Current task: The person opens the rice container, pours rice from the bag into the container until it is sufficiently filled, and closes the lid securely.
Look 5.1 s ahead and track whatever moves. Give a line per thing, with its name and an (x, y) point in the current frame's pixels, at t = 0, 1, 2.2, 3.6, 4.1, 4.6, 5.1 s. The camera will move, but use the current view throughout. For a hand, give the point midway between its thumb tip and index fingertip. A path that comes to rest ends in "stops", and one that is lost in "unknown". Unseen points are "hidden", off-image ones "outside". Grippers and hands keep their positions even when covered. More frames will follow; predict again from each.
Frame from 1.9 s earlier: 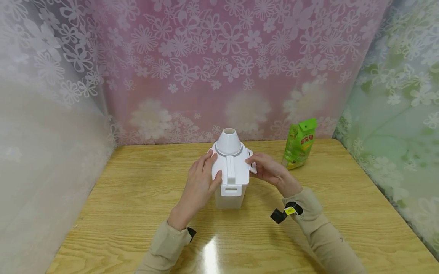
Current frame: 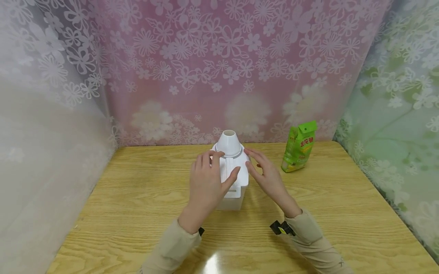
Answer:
white container lid with cone-shaped cup: (230, 163) (230, 158) (181, 164) (184, 177) (180, 176) stops
left hand: (234, 163) (230, 166) (179, 171) (184, 184) (197, 164) (219, 162) (219, 162)

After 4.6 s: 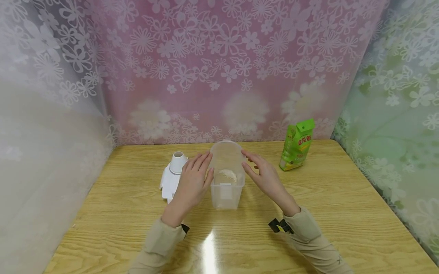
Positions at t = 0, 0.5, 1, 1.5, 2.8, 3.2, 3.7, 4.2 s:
green rice bag: (297, 145) (297, 145) (297, 145) (297, 145) (296, 145) (297, 145) (290, 139) (285, 131)
right hand: (247, 157) (247, 157) (267, 145) (310, 132) (299, 152) (299, 150) (292, 144) (288, 136)

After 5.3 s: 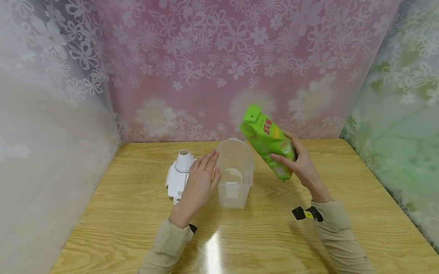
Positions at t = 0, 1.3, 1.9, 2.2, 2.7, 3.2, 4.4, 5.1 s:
green rice bag: (269, 142) (259, 147) (256, 147) (256, 147) stops
right hand: (281, 143) (276, 148) (274, 145) (272, 148) (271, 149) (269, 148) stops

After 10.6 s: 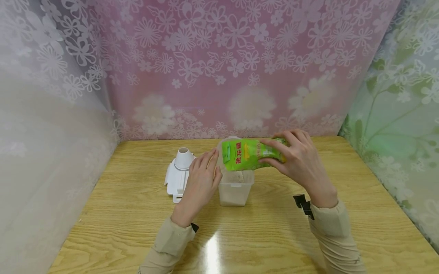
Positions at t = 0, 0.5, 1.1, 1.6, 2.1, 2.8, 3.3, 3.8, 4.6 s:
green rice bag: (253, 153) (253, 149) (253, 144) (253, 144) (254, 144) (252, 147) stops
right hand: (265, 151) (264, 146) (265, 141) (266, 141) (265, 140) (262, 144) (262, 146) stops

